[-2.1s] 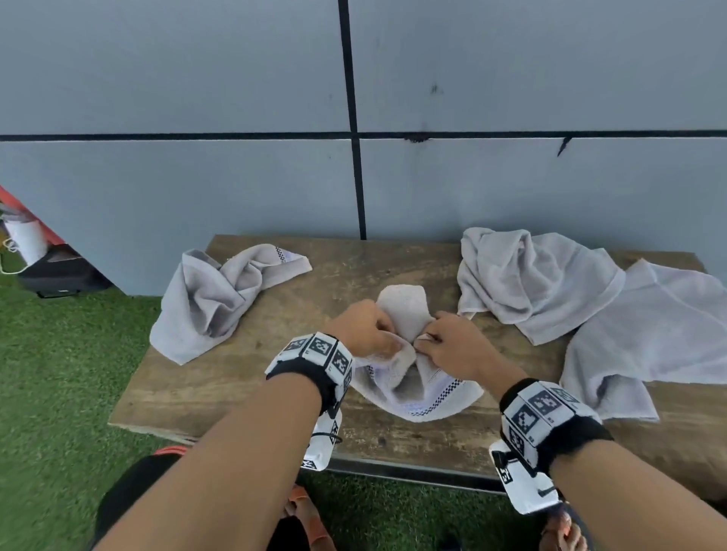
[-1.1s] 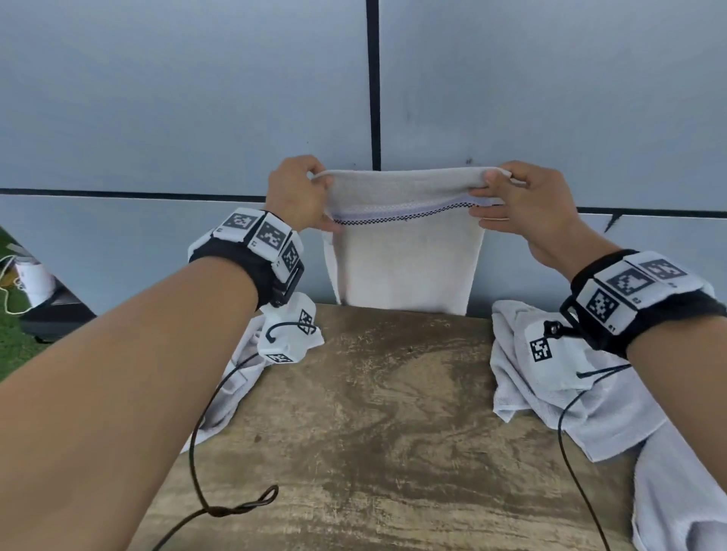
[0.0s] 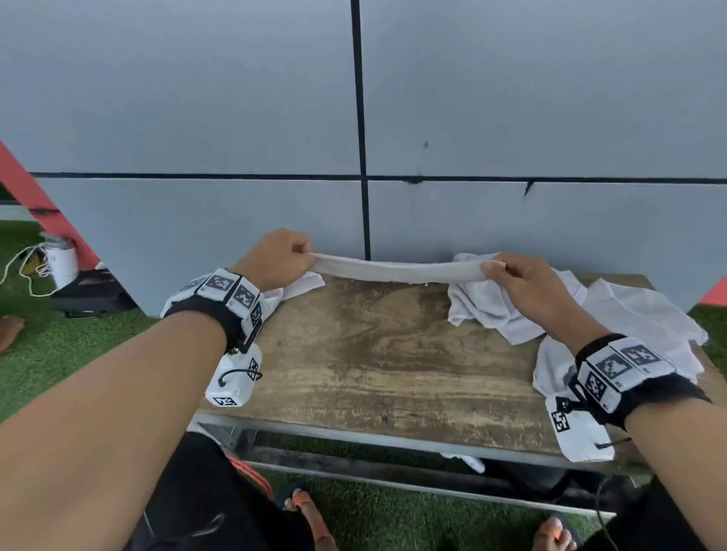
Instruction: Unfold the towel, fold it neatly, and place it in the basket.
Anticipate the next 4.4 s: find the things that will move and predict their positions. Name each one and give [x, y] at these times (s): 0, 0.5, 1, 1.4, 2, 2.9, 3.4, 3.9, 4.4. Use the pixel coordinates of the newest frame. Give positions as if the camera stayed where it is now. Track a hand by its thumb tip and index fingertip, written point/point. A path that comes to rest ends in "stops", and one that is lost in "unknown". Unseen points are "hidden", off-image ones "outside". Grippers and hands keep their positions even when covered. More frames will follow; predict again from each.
light grey towel with checkered stripe: [400, 272] [396, 358] [396, 368] [390, 332] [393, 342] [393, 323] [391, 351] [392, 362] [391, 362]
left hand: [307, 265]/[302, 272] [287, 370]/[291, 378] [296, 321]/[293, 333] [301, 273]/[301, 282] [334, 286]/[331, 284] [326, 271]/[317, 275] [312, 333]/[297, 344] [312, 368]/[312, 379] [320, 369]/[317, 372]
right hand: [486, 267]/[497, 290] [497, 380]/[492, 396] [480, 308]/[475, 319] [451, 261]/[461, 277] [430, 281]/[432, 278] [452, 268]/[457, 275] [458, 327]/[460, 320] [465, 361]/[468, 360] [466, 370]/[467, 380]

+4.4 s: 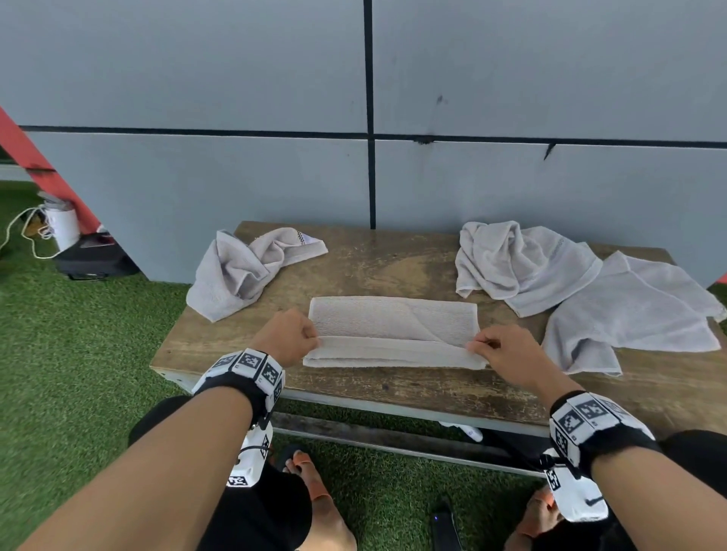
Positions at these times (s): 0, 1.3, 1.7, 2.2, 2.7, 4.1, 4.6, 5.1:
light grey towel with checkered stripe: [393, 333] [393, 333] [392, 335] [392, 334] [394, 334] [423, 232] [398, 195] [393, 356]
left hand: [320, 338]/[316, 340] [316, 342]/[305, 348] [318, 342]/[313, 347] [313, 344]/[315, 340] [311, 341]/[313, 338] [324, 157]/[314, 158] [291, 161]/[286, 166] [303, 369]/[296, 374]
right hand: [470, 343]/[471, 353] [466, 355]/[473, 358] [466, 363]/[475, 365] [471, 356]/[478, 359] [475, 348]/[484, 354] [548, 152]/[536, 155] [517, 169]/[508, 166] [493, 363]/[489, 364]

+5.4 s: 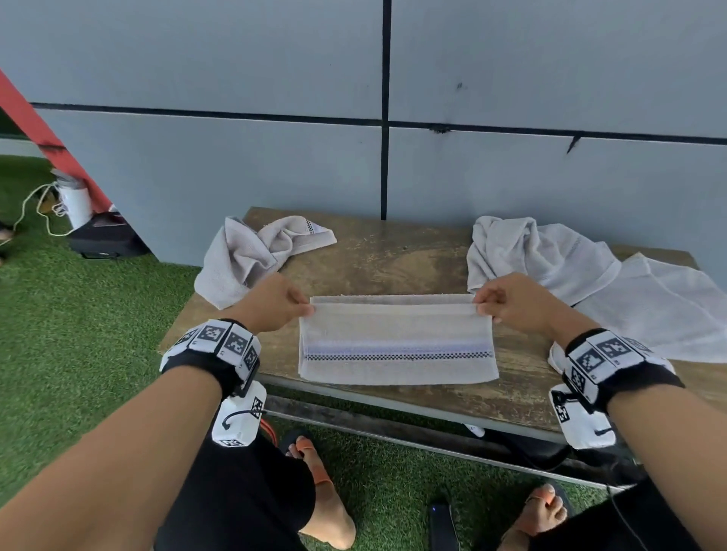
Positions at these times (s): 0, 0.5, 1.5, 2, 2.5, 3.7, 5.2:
light grey towel with checkered stripe: [398, 340] [396, 332] [396, 282] [399, 332] [397, 335] [396, 332] [402, 342]
left hand: [312, 308]/[304, 315] [318, 296]/[313, 300] [307, 270]/[303, 263] [319, 354]/[307, 353] [308, 344]/[297, 357] [389, 329]/[384, 297] [375, 371]/[366, 359]
right hand: [476, 308]/[474, 307] [462, 291]/[459, 293] [488, 261]/[484, 254] [490, 353]/[497, 357] [488, 346]/[507, 360] [394, 330]/[395, 298] [444, 361]/[436, 319]

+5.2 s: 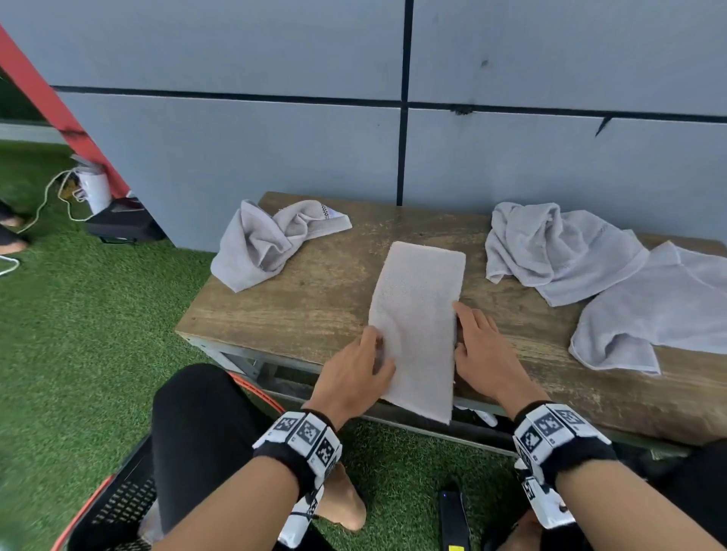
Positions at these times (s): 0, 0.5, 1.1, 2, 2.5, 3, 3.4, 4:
light grey towel with checkered stripe: [418, 326] [416, 329] [422, 319] [430, 342] [430, 343] [424, 335] [430, 348] [418, 341]
left hand: [391, 354]/[381, 343] [354, 385]/[392, 340] [371, 322]/[376, 331] [398, 313]/[385, 321] [415, 326]/[414, 300] [405, 321]/[380, 298] [411, 340]/[395, 336] [398, 335]/[393, 308]
right hand: [460, 346]/[454, 305] [462, 404]/[435, 344] [456, 347]/[453, 365] [463, 332]/[463, 353] [446, 336]/[449, 310] [439, 335]/[464, 325] [440, 353]/[466, 366] [448, 317]/[440, 326]

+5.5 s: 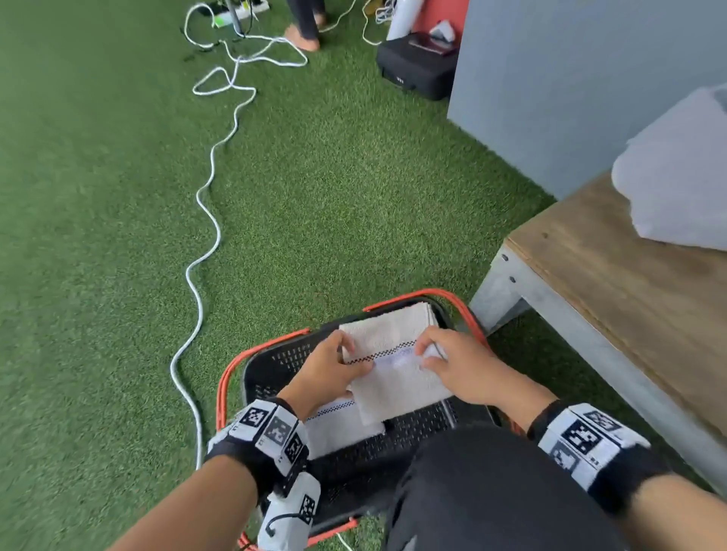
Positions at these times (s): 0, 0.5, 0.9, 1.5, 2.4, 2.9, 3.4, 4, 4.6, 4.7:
light grey towel with checkered stripe: [393, 362] [399, 376] [398, 376] [412, 366] hidden hidden hidden hidden hidden hidden
light grey towel with checkered stripe: [682, 176] [682, 176] [682, 176] [682, 176] [717, 173] [721, 177] outside outside outside outside
left hand: [370, 365]/[353, 353] [384, 394]/[386, 375] [378, 390]/[379, 373] [398, 341]/[388, 352] outside outside outside unknown
right hand: [423, 356]/[418, 355] [423, 391]/[419, 383] [426, 394]/[421, 381] [475, 371]/[463, 370] outside outside outside unknown

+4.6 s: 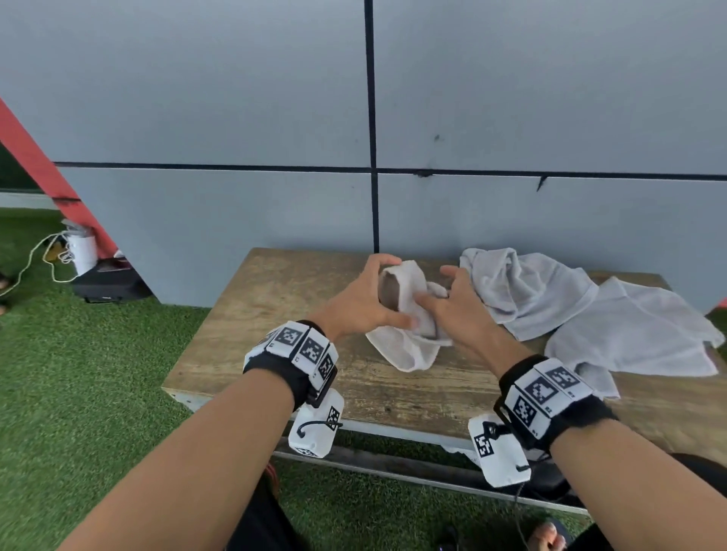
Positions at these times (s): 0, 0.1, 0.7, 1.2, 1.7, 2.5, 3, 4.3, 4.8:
light grey towel with checkered stripe: [409, 316] [412, 315] [414, 311] [414, 301] [415, 341] [408, 284] [410, 209] [384, 305] [393, 329]
left hand: [415, 319]/[399, 269] [408, 290]/[400, 268] [411, 252]/[410, 277] [410, 264]/[401, 265] [384, 308]/[355, 323] [393, 235]/[377, 244] [355, 145]/[344, 162] [288, 352]/[283, 358] [292, 387]/[300, 388]
right hand: [416, 292]/[438, 267] [421, 290]/[437, 264] [452, 283]/[438, 294] [463, 281]/[459, 285] [476, 324]/[485, 334] [443, 242]/[433, 247] [467, 157]/[460, 157] [467, 356]/[495, 358] [503, 403]/[523, 416]

